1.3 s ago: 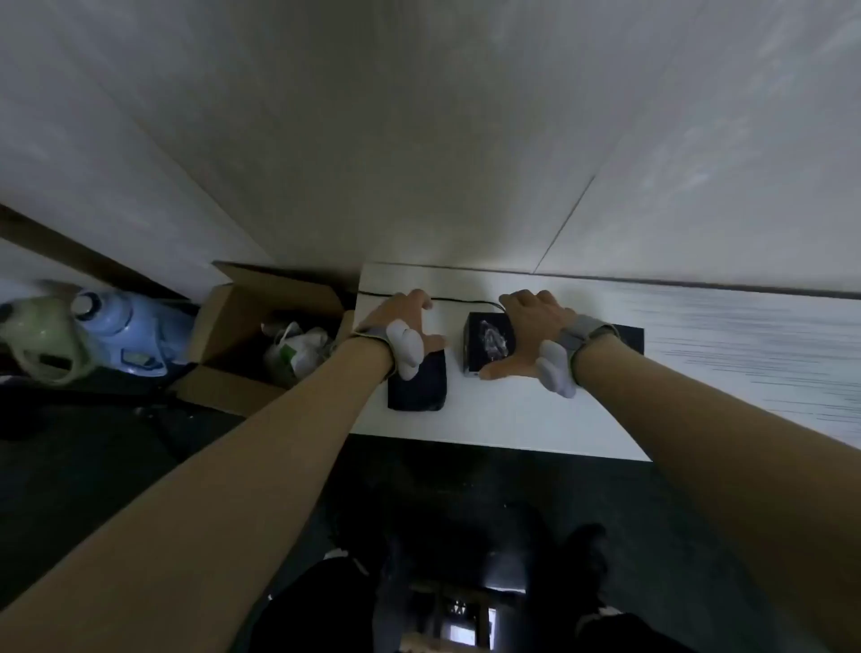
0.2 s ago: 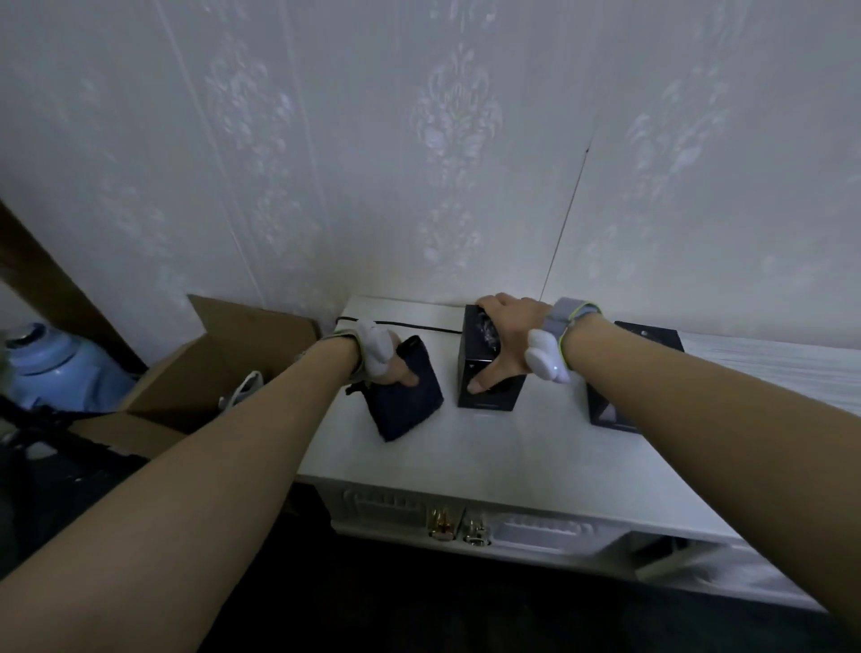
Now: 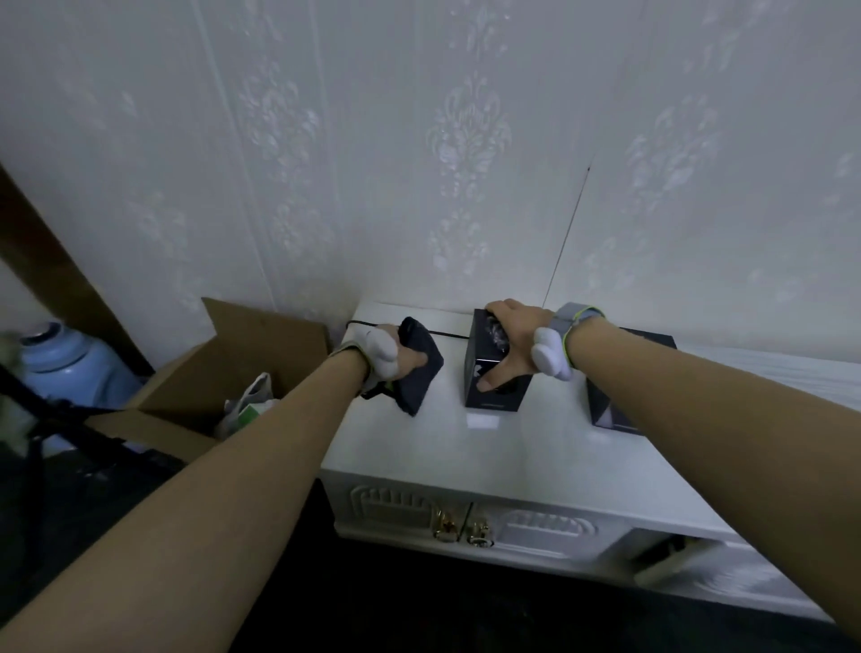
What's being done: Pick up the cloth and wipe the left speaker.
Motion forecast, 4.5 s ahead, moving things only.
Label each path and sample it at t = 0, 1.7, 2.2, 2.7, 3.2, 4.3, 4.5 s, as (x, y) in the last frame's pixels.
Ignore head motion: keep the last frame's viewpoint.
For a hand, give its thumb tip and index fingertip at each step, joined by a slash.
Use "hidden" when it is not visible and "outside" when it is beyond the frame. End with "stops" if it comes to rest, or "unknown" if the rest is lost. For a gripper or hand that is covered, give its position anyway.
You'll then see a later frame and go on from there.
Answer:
dark gray cleaning cloth: (416, 370) hidden (448, 360) (452, 343) (448, 380) (438, 350) (437, 371)

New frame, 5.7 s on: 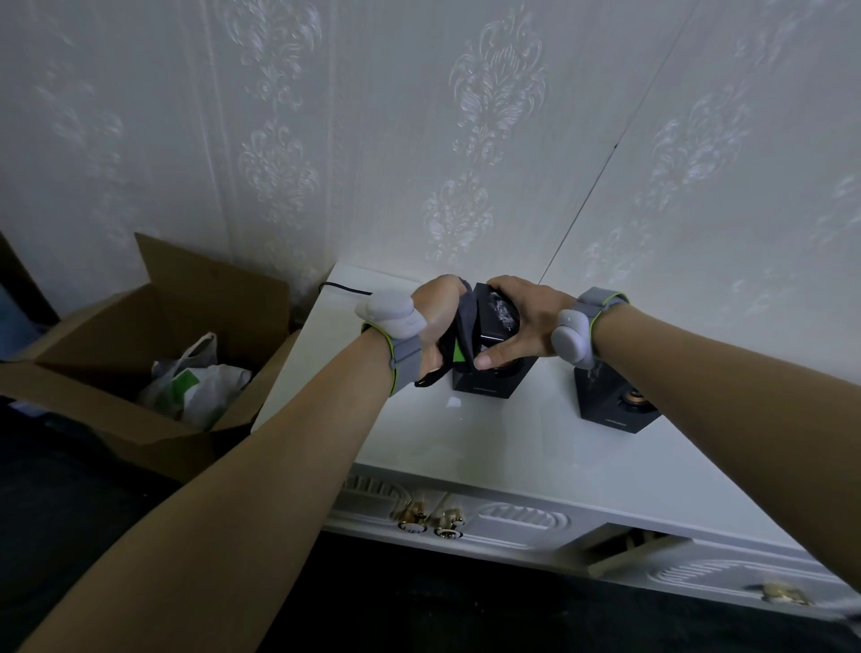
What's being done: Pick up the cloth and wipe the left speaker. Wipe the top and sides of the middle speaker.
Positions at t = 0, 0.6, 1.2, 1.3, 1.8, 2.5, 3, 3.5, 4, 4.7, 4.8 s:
dark gray cleaning cloth: (461, 329) (456, 361) (463, 319) (464, 312) (463, 343) (461, 353) (463, 310) (457, 290) (477, 255) (608, 261) (592, 283)
left hand: (464, 305)/(469, 304) (453, 347)/(463, 346) (468, 289)/(476, 300) (473, 289)/(496, 299) (467, 324)/(487, 328) (463, 334)/(461, 329) (460, 284)/(481, 288) (446, 260)/(468, 262) (459, 225)/(470, 225) (511, 293)/(475, 257) (512, 325)/(468, 269)
right hand: (472, 357)/(477, 297) (472, 358)/(477, 297) (473, 358)/(476, 296) (472, 359)/(476, 298) (473, 357)/(477, 297) (473, 356)/(476, 292) (475, 357)/(478, 294) (476, 356)/(479, 295) (503, 230)/(496, 269) (615, 234)/(624, 262) (594, 255)/(605, 273)

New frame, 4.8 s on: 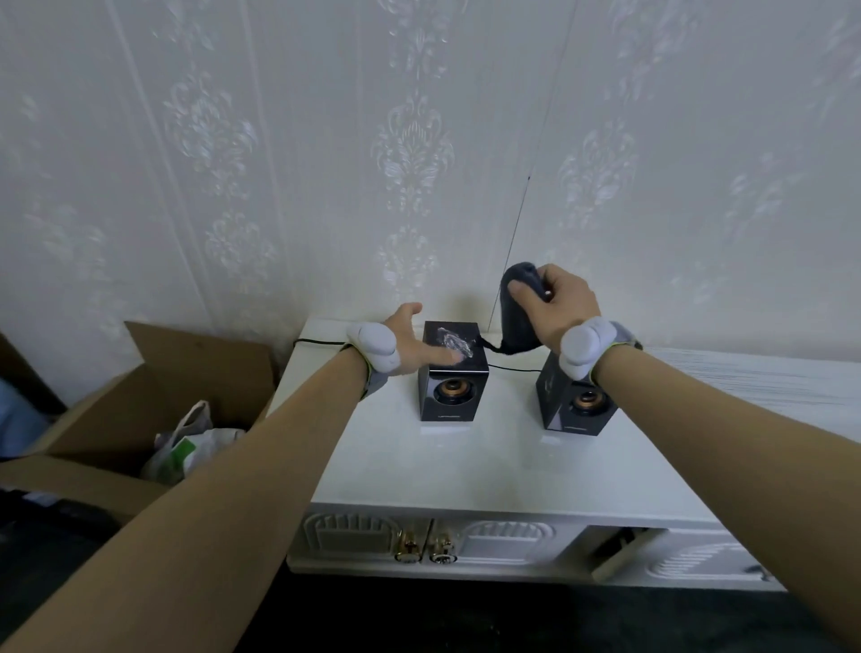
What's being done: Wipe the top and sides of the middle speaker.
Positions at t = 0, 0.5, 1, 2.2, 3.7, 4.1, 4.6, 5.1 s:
dark gray cleaning cloth: (519, 308) (460, 348) (464, 348) (452, 348) (445, 335) (432, 344) (460, 366) (445, 334)
left hand: (457, 356)/(418, 309) (457, 387)/(436, 332) (447, 389)/(442, 351) (454, 385)/(436, 334) (452, 387)/(440, 339) (449, 388)/(449, 360) (451, 388)/(434, 336) (453, 387)/(435, 334)
right hand: (515, 284)/(530, 298) (458, 330)/(469, 348) (460, 335)/(461, 340) (452, 330)/(451, 327) (446, 319)/(448, 317) (429, 333)/(430, 331) (450, 350)/(452, 348) (446, 318)/(447, 314)

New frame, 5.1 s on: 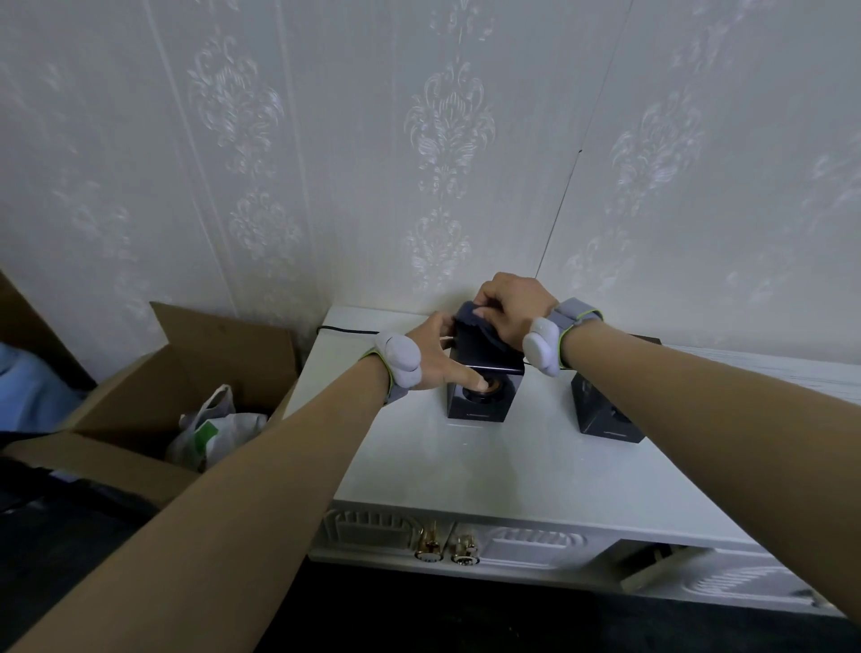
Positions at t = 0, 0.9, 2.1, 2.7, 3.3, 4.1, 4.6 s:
dark gray cleaning cloth: (476, 327) (495, 364) (478, 352) (535, 363) (544, 378) (502, 379) (496, 361)
left hand: (486, 385)/(466, 327) (483, 386)/(461, 326) (483, 388)/(467, 331) (494, 390)/(451, 303) (514, 393)/(508, 309) (504, 381)/(492, 318) (504, 380)/(496, 315)
right hand: (478, 309)/(479, 305) (484, 346)/(490, 344) (477, 340)/(477, 336) (539, 332)/(541, 345) (561, 348)/(555, 360) (515, 350)/(509, 362) (505, 332)/(496, 342)

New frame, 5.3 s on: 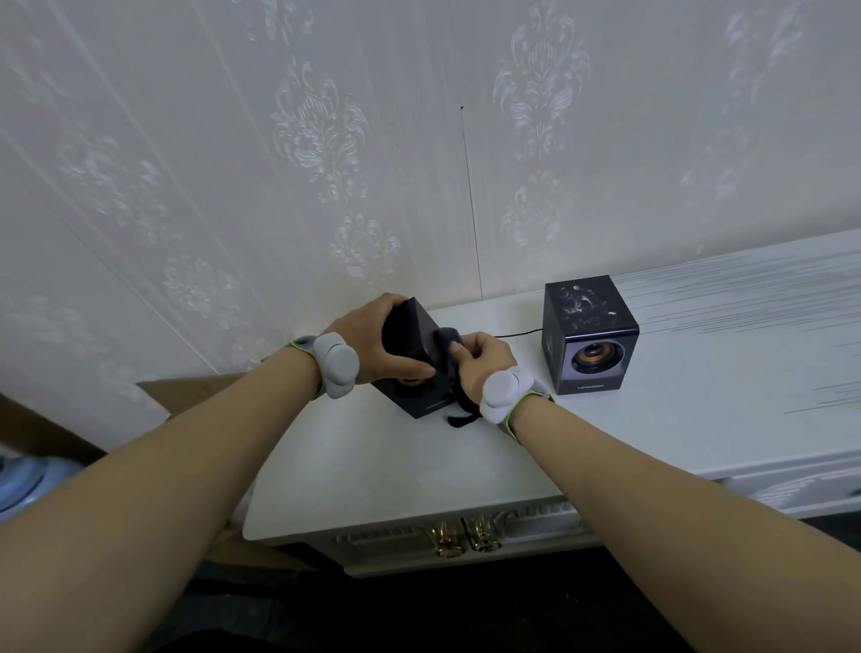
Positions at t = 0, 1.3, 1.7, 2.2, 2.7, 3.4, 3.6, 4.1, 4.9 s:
dark gray cleaning cloth: (452, 365) (448, 365) (449, 354) (429, 332) (428, 348) (448, 355) (434, 339) (412, 329) (438, 359)
right hand: (453, 343)/(454, 348) (450, 340)/(451, 351) (449, 328)/(452, 339) (427, 298)/(427, 307) (434, 326)/(434, 336) (452, 336)/(452, 355) (438, 319)/(436, 337) (412, 300)/(416, 309) (445, 334)/(446, 346)

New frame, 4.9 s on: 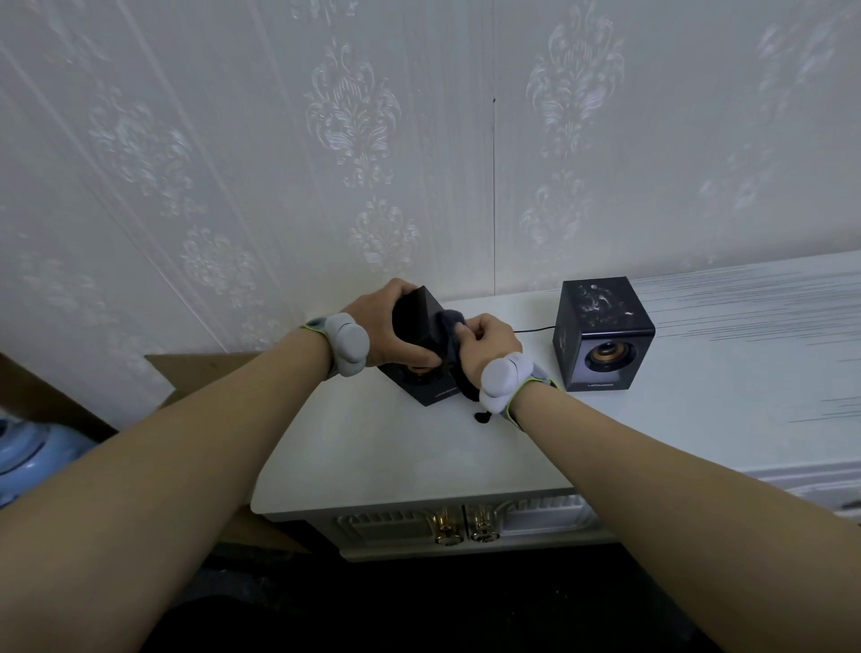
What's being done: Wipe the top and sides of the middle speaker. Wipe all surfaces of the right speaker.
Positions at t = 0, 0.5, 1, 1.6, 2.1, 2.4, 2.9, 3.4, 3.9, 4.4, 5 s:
dark gray cleaning cloth: (452, 349) (455, 334) (444, 328) (507, 319) (638, 306) (711, 301) (628, 315) (606, 313) (605, 299) (587, 299) (610, 308)
small black cube speaker: (421, 347) (425, 346) (425, 349) (444, 341) stops
left hand: (441, 358)/(425, 293) (443, 358)/(427, 292) (447, 360)/(435, 295) (471, 363)/(454, 295) (567, 336)/(542, 254) (604, 350)/(568, 267) (600, 349)/(566, 286) (600, 350)/(567, 284) (601, 349)/(566, 283) (600, 350)/(559, 282) (600, 350)/(563, 292)
right hand: (461, 324)/(460, 336) (462, 315)/(461, 331) (451, 301)/(449, 309) (515, 279)/(511, 292) (653, 258)/(640, 275) (721, 259)/(713, 281) (628, 292)/(622, 294) (595, 301)/(592, 299) (607, 284)/(602, 284) (585, 284)/(582, 287) (607, 294)/(607, 296)

